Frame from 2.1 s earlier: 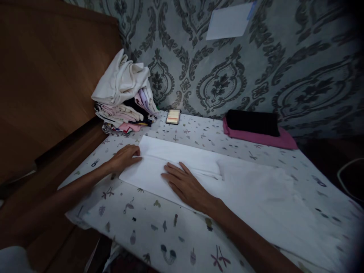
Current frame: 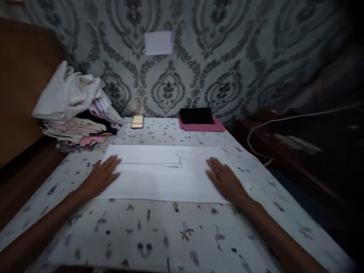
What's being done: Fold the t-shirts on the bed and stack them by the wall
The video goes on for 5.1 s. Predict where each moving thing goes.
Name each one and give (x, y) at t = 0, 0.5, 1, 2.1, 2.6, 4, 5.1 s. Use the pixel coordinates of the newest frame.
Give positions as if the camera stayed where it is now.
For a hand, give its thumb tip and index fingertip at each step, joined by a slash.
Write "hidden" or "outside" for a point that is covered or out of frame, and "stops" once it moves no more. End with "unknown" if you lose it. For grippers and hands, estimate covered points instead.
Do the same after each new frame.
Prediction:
plain white t-shirt: (168, 174) (168, 174) (168, 174) (206, 179) (190, 175) (182, 176) (184, 175)
left hand: (116, 172)/(120, 161) (101, 146)/(102, 147) (110, 149)/(106, 146) (173, 146)/(171, 145) (170, 189)/(175, 173) (165, 147)/(171, 143) (173, 148)/(173, 148)
right hand: (207, 171)/(204, 161) (168, 179)/(164, 170) (101, 196)/(96, 191) (182, 183)/(179, 180) (180, 154)/(183, 151) (174, 159)/(174, 146) (179, 163)/(178, 149)

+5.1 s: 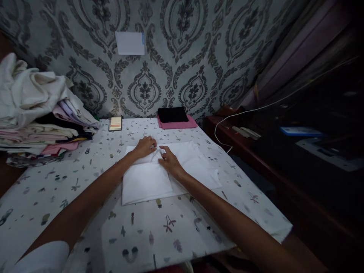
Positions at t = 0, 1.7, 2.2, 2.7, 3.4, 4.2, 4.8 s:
plain white t-shirt: (165, 171) (183, 169) (215, 169) (205, 167) (204, 167) (190, 165) (192, 124)
left hand: (154, 147)/(154, 147) (147, 158)/(143, 153) (201, 159)/(199, 153) (203, 169)/(199, 155) (191, 178)/(186, 167) (166, 156)/(163, 161) (166, 122)/(165, 116)
right hand: (160, 160)/(158, 148) (158, 150)/(158, 145) unknown

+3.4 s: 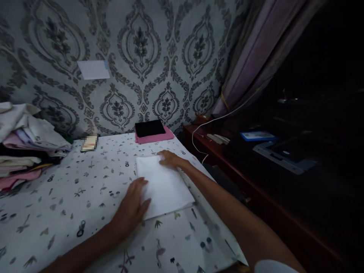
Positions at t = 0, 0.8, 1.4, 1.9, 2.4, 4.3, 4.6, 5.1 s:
plain white t-shirt: (162, 184) (149, 184) (151, 141) (151, 130) stops
stack of white and lilac shirts: (40, 139) (40, 139) (40, 139) (40, 139) (40, 139) (41, 132) (37, 140) outside
left hand: (149, 198)/(149, 185) (127, 175)/(128, 180) (131, 138)/(131, 133) (140, 130)/(138, 129) (142, 132)/(138, 125) (11, 125)/(17, 111) (8, 119)/(14, 112) (10, 127)/(18, 126)
right hand: (161, 163)/(156, 153) (161, 162)/(165, 162) (165, 132)/(164, 132) (164, 130)/(163, 130) (162, 126)/(163, 122) (34, 134)/(37, 128) (31, 137)/(30, 133) outside

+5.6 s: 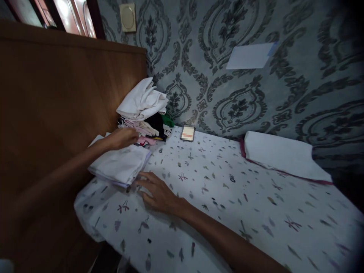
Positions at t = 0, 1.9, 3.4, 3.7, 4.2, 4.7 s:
white t-shirt with black logo: (119, 159) (266, 229) (218, 226) (226, 229) (206, 196) (218, 200)
left hand: (136, 139)/(136, 141) (329, 237)/(282, 226) (197, 183)/(198, 177) (197, 169)/(187, 168) (183, 147)/(181, 146) (186, 191)/(183, 186)
right hand: (143, 193)/(133, 184) (318, 235)/(298, 229) outside/(265, 262) (327, 238)/(309, 232) (263, 159)/(255, 156) (259, 223)/(263, 213)

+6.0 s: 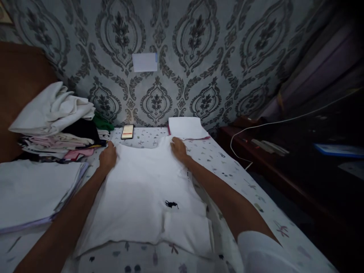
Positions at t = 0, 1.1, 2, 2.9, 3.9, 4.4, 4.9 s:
white t-shirt with black logo: (147, 193) (146, 186) (146, 186) (145, 191) (149, 193) (153, 192) (155, 190)
left hand: (115, 148)/(114, 146) (114, 187)/(115, 173) (124, 238)/(135, 219) (140, 169)/(134, 159) (119, 154)/(115, 148) (155, 149)/(153, 147) (159, 140)/(156, 135)

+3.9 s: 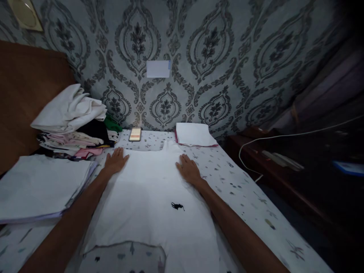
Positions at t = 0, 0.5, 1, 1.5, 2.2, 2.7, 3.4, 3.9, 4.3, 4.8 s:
white t-shirt with black logo: (154, 197) (158, 197) (161, 195) (160, 194) (155, 198) (155, 198) (151, 196) (152, 197) (154, 202) (151, 208)
left hand: (127, 156)/(123, 149) (162, 154)/(160, 151) (166, 145)/(164, 139) (170, 159)/(169, 149) (154, 172)/(150, 160) (125, 202)/(125, 182) (129, 160)/(130, 154) (128, 151)/(130, 151) (118, 166)/(119, 169) (110, 174)/(117, 176)
right hand: (178, 164)/(180, 157) (174, 149)/(176, 150) (176, 145)/(176, 144) (170, 155)/(166, 149) (162, 166)/(160, 158) (171, 206)/(168, 190) (177, 154)/(176, 153) (172, 142)/(175, 143) (192, 177)/(198, 179) (198, 210)/(190, 209)

